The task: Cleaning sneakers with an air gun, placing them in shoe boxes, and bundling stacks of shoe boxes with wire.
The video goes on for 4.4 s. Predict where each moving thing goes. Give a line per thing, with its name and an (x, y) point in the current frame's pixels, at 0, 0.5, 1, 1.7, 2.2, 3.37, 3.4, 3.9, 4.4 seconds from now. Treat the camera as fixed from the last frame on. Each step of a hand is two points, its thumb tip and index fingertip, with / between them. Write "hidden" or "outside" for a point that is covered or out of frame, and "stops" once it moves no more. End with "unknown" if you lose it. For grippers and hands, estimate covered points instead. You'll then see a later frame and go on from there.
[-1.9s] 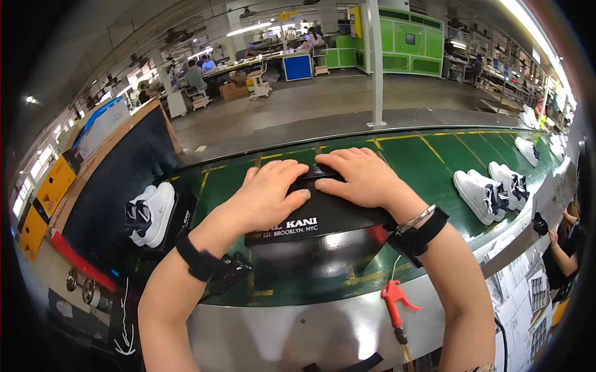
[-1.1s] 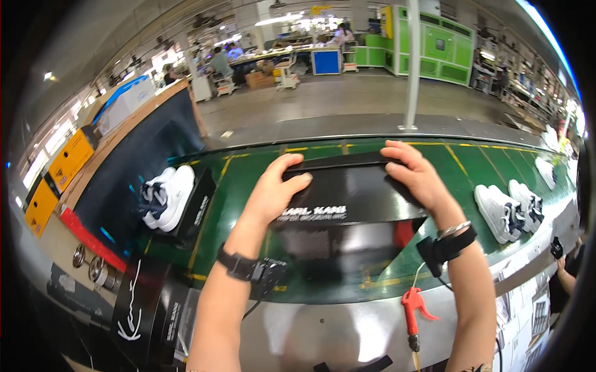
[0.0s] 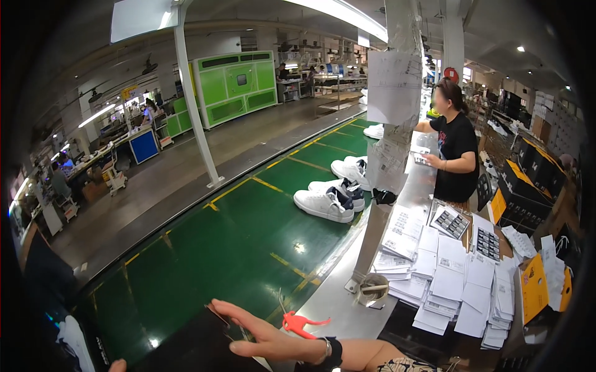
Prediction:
black Karl Kani shoe box: (200, 349) (183, 328) (189, 294) (201, 290) (205, 289) (181, 280) (174, 276) (194, 299) (208, 309)
barcode label sticker: hidden hidden hidden hidden (352, 196) (264, 170) (254, 170) (189, 242) (216, 282)
left hand: outside/(121, 363) (146, 332)/(130, 302) (151, 284)/(140, 258) (160, 290)/(150, 268) (161, 294)/(148, 272) (158, 272)/(146, 260) (154, 272)/(142, 261) (201, 287)/(182, 268) (208, 296)/(205, 284)
right hand: (234, 345)/(218, 304) (205, 282)/(201, 266) (312, 212)/(319, 210) (339, 200)/(346, 202) (339, 195)/(349, 203) (271, 188)/(275, 174) (260, 191)/(262, 174) (217, 290)/(207, 256) (235, 283)/(228, 241)

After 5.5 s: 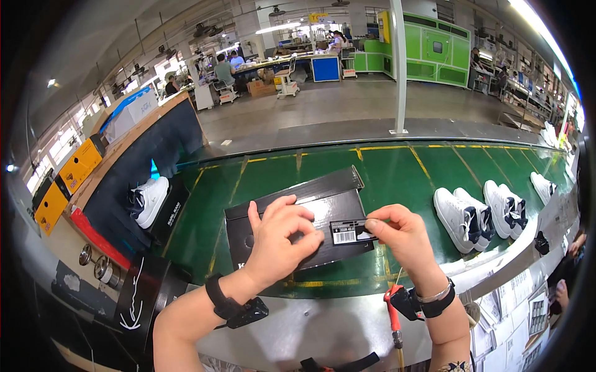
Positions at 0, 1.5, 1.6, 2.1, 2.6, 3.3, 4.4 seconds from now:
black Karl Kani shoe box: (303, 219) (295, 226) (297, 223) (321, 248) (343, 217) (345, 229) (345, 229)
pair of white sneakers: (463, 219) (463, 219) (463, 219) (463, 219) (463, 219) (458, 219) (442, 237)
red air gun: (393, 305) (393, 305) (393, 305) (406, 304) (401, 305) (410, 313) (409, 309)
left hand: (323, 243)/(314, 240) (296, 225)/(289, 201) (301, 236)/(293, 211) (318, 331)/(317, 318) (373, 258)/(369, 243) (466, 247)/(467, 239) (430, 248)/(424, 242)
right hand: (369, 224)/(369, 221) (299, 289)/(297, 251) (314, 283)/(315, 244) (394, 336)/(412, 309) (399, 329)/(407, 310) (399, 332)/(410, 319) (404, 333)/(419, 312)

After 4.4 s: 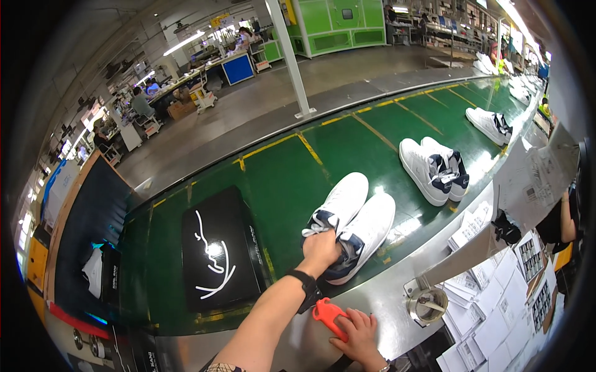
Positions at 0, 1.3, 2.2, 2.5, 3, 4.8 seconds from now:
pair of white sneakers: (350, 228) (142, 272) (150, 281) (168, 256) (140, 239) (140, 239)
red air gun: (330, 316) (267, 370) (308, 337) (282, 357) (306, 312) (304, 312)
left hand: (338, 244)/(331, 239) (151, 291)/(145, 272) (155, 290)/(159, 275) (170, 268)/(164, 267) (222, 299)/(213, 286) unknown
right hand: (334, 341)/(341, 319) outside/(272, 359) (316, 364)/(306, 341) (295, 370)/(285, 345) (309, 328)/(317, 307) (307, 329)/(313, 308)

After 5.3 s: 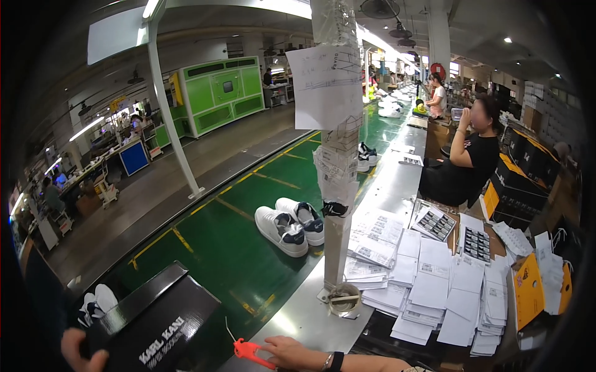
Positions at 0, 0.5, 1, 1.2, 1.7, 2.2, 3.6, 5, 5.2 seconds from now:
black Karl Kani shoe box: (154, 325) (180, 293) (161, 281) (154, 283) (136, 302) (136, 312) (135, 313) (139, 314) (152, 302)
barcode label sticker: hidden hidden (303, 223) (316, 223) (210, 247) (185, 306) (179, 314) (128, 318) (171, 320)
left hand: (101, 357)/(79, 332) (174, 282)/(164, 252) (160, 269)/(149, 245) (170, 271)/(158, 249) (155, 283)/(153, 273) (176, 311)/(169, 309) (161, 315)/(153, 309) (105, 297)/(95, 286) (147, 310)/(134, 300)
right hand: (269, 362)/(261, 346) (293, 291)/(295, 283) (302, 230)/(303, 233) (312, 237)/(315, 228) (220, 242)/(223, 235) (191, 296)/(196, 290) (183, 299)/(188, 279) (281, 371)/(275, 344) outside/(276, 346)

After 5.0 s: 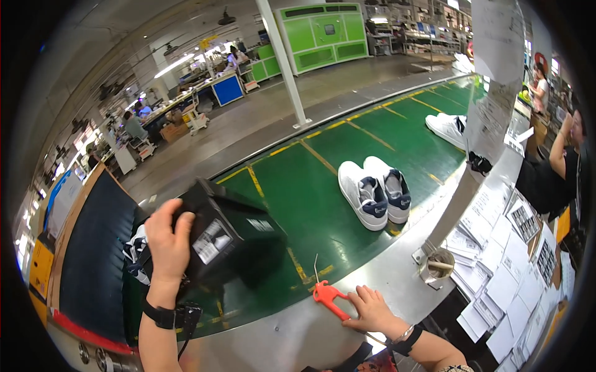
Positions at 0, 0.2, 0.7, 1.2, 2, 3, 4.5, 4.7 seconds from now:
black Karl Kani shoe box: (222, 237) (239, 227) (262, 235) (247, 251) stops
pair of white sneakers: (373, 192) (373, 192) (373, 192) (373, 192) (365, 211) (307, 211) (214, 240) (211, 243)
red air gun: (329, 298) (328, 300) (371, 282) (409, 251) (407, 263) (376, 306) (350, 303) (350, 303)
barcode label sticker: (211, 242) (261, 248) hidden hidden hidden hidden hidden hidden
left hand: (189, 216)/(178, 204) (235, 234)/(225, 222) (302, 268)/(294, 251) (366, 234)/(361, 219) (364, 256)/(349, 241) (250, 208)/(272, 205) (233, 269)/(213, 257) (236, 268)/(216, 259)
right hand: (344, 323)/(351, 293) (342, 327)/(350, 296) (375, 314)/(382, 295) (399, 277)/(405, 259) (403, 283)/(406, 269) (377, 321)/(374, 300) (358, 319)/(362, 300) (362, 317)/(365, 299)

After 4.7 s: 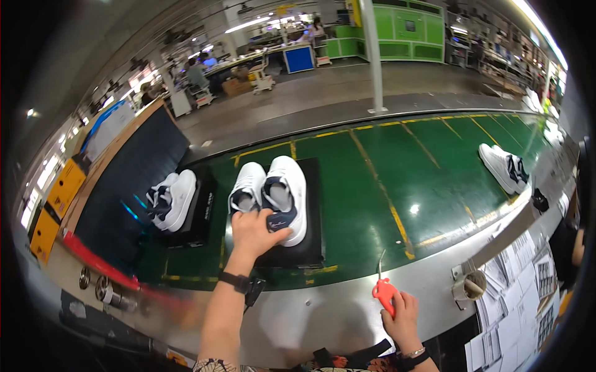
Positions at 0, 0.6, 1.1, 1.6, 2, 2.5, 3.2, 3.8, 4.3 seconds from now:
pair of white sneakers: (268, 200) (267, 200) (268, 203) (258, 202) (246, 204) stops
small thread snips: hidden hidden hidden hidden (406, 236) (275, 188) (273, 189) stops
left hand: (287, 231)/(269, 217) (286, 233)/(267, 218) (266, 235)/(250, 217) (270, 239)/(256, 223) (261, 239)/(246, 226) stops
right hand: (387, 312)/(396, 296) (391, 311)/(399, 295) (397, 307)/(407, 294) (470, 288)/(471, 277) (406, 256)/(414, 237) (281, 197)/(280, 186) (274, 190)/(283, 193) stops

